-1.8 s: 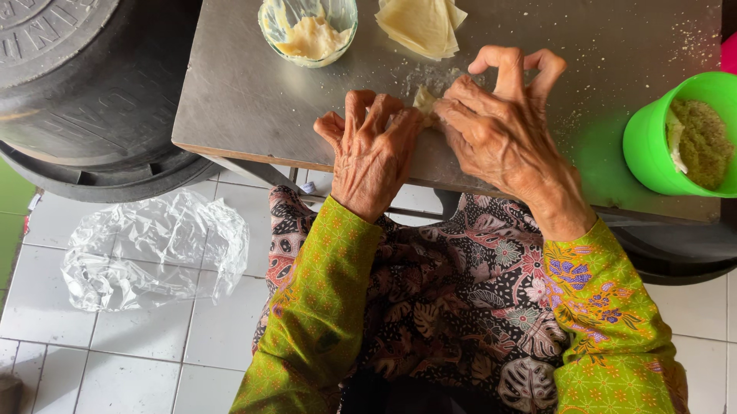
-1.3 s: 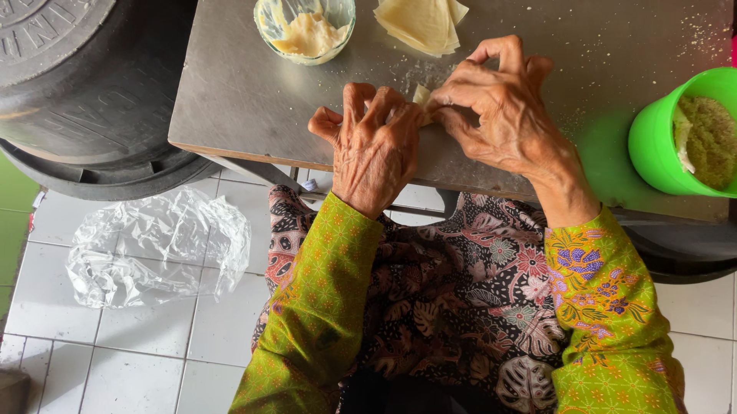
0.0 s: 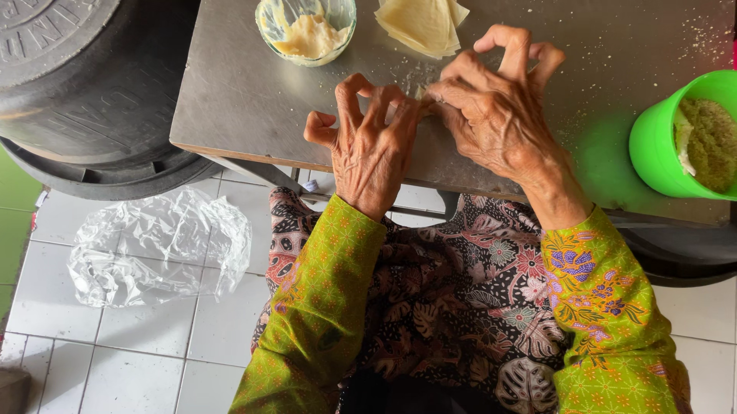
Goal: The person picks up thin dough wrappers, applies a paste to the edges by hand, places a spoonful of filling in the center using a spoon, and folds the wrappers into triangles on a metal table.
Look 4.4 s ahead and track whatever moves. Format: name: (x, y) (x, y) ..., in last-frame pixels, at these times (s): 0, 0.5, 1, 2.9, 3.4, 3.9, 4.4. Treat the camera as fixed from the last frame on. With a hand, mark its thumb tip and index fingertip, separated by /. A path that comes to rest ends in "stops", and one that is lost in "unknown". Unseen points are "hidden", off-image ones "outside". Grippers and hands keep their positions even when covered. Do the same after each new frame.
thin dough wrapper: (424, 101) (432, 102) (423, 85) hidden hidden hidden hidden
thin dough wrapper: hidden hidden hidden hidden (399, 16) (417, 9) (432, 120)
left hand: (405, 120)/(412, 106) (417, 121)/(415, 110) (432, 113)/(402, 72) (395, 114)/(383, 86) (356, 127)/(308, 83) (361, 131)/(317, 90) (400, 154)/(337, 79)
right hand: (447, 108)/(441, 100) (492, 96)/(460, 67) (505, 99)/(477, 67) unknown

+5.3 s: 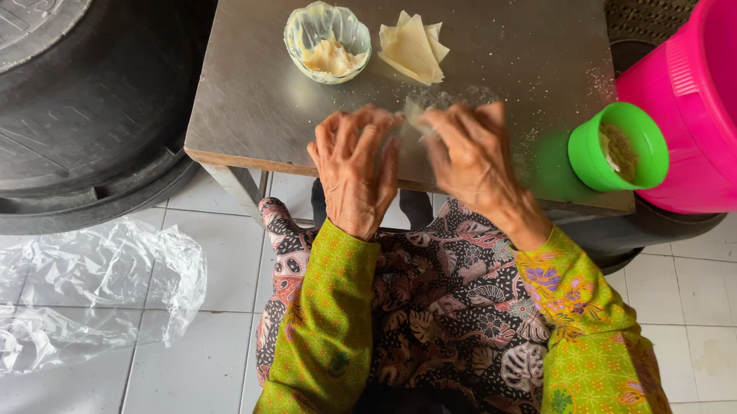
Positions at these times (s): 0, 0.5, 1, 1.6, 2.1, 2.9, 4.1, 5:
thin dough wrapper: (412, 120) (420, 135) (414, 137) (414, 137) (416, 138) (415, 134) (417, 132) (480, 202)
left hand: (395, 146)/(396, 117) (400, 162)/(399, 129) (406, 165)/(391, 125) (403, 161)/(385, 117) (407, 162)/(387, 118) (412, 169)/(396, 137) (412, 170)/(398, 139) (411, 171)/(403, 135)
right hand: (433, 134)/(429, 115) (457, 119)/(452, 97) (372, 68)/(351, 63) (357, 85)/(345, 69) (350, 87)/(354, 70) (444, 122)/(415, 109) (450, 140)/(428, 135) (521, 201)/(516, 181)

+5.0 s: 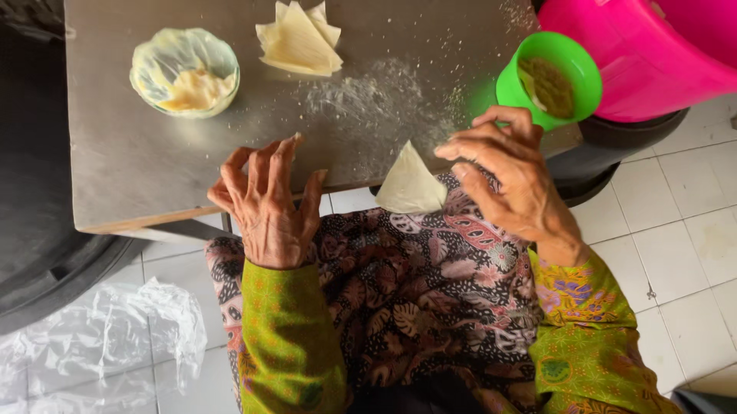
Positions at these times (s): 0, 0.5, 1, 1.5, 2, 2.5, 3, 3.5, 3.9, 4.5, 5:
thin dough wrapper: (410, 184) (410, 184) (367, 232) (434, 235) (411, 183) (324, 144) (317, 124) (340, 123) (349, 114) stops
white plastic spoon: (530, 87) (530, 87) (530, 87) (530, 87) (530, 87) (530, 87) (530, 87) (530, 87) (541, 86) (554, 85) (593, 80)
left hand: (327, 170)/(301, 137) (343, 172)/(316, 146) (346, 183)/(325, 166) (394, 220)/(374, 173) (392, 206)/(384, 177) (337, 186)/(316, 155) (347, 190)/(327, 157) (338, 173)/(314, 131) (353, 162)/(327, 144) (349, 156)/(323, 133) (353, 153)/(319, 126)
right hand: (453, 171)/(440, 151) (416, 230)/(404, 214) (367, 203)/(358, 202) (454, 202)/(442, 192) (435, 145)/(422, 134) (305, 120)/(287, 123) (366, 89)/(351, 79) (381, 127)/(372, 126) (504, 125)/(505, 110) (553, 110)/(562, 104) (630, 74)/(624, 72)

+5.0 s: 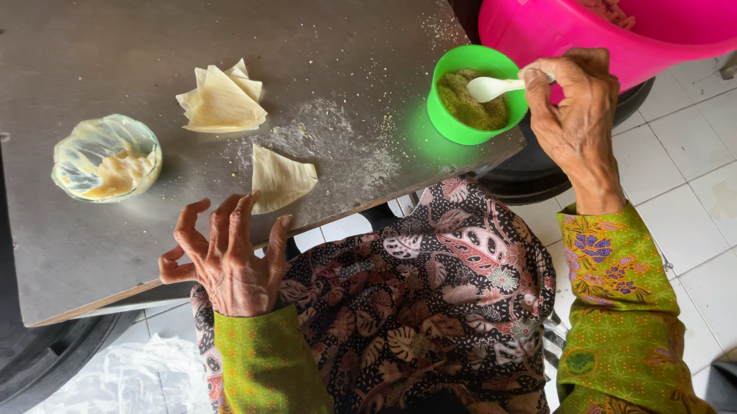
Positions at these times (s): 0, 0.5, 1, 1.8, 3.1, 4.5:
white plastic spoon: (502, 86) (506, 83) (470, 82) (296, 171) (482, 89) (469, 111)
left hand: (290, 214)/(253, 197) (290, 214)/(255, 200) (293, 222)/(256, 207) (275, 230)/(243, 208) (274, 222)/(242, 209) (267, 215)/(250, 199)
right hand: (534, 73)/(529, 72) (558, 60)/(545, 65) (532, 54)/(525, 61) (325, 143)/(322, 145) (514, 116)/(510, 105) (317, 195)/(295, 181)

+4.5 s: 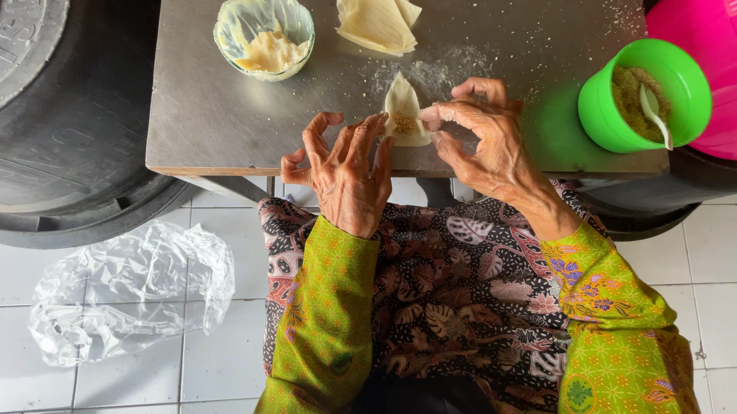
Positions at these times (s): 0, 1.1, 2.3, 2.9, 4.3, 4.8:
left hand: (387, 140)/(382, 118) (395, 137)/(389, 94) (384, 152)/(388, 125) (390, 122)/(391, 105) (395, 122)/(391, 104) (396, 128)/(390, 117)
right hand: (438, 142)/(425, 119) (410, 140)/(406, 123) (409, 130)/(415, 125) (424, 125)/(415, 111) (417, 129)/(413, 115) (412, 134)/(414, 117)

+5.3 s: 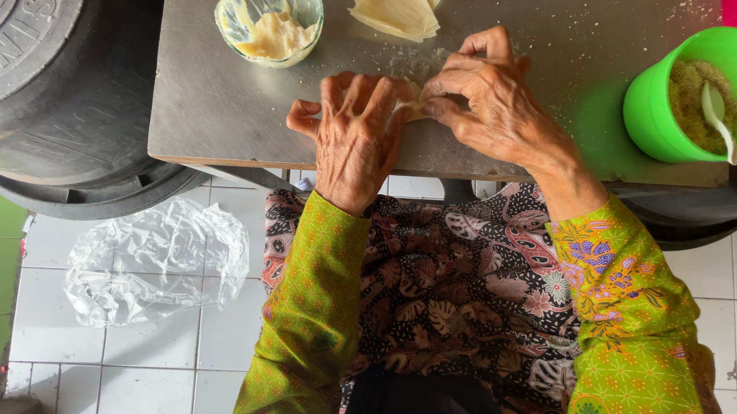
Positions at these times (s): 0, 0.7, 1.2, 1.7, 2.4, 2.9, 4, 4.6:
thin dough wrapper: (411, 105) (412, 95) (413, 93) (412, 94) (414, 99) (411, 96) (408, 80) (405, 66)
left hand: (398, 115)/(401, 102) (399, 113)/(399, 103) (407, 112)/(399, 103) (401, 111)/(396, 98) (398, 111)/(397, 97) (405, 107)/(396, 98) (399, 106)/(396, 71) (393, 104)/(372, 43)
right hand: (429, 118)/(430, 104) (431, 109)/(429, 98) (434, 102)/(434, 96) (434, 103)/(434, 96) (433, 108)/(431, 92) (441, 99)/(435, 91) (443, 98)/(427, 81) (436, 81)/(422, 60)

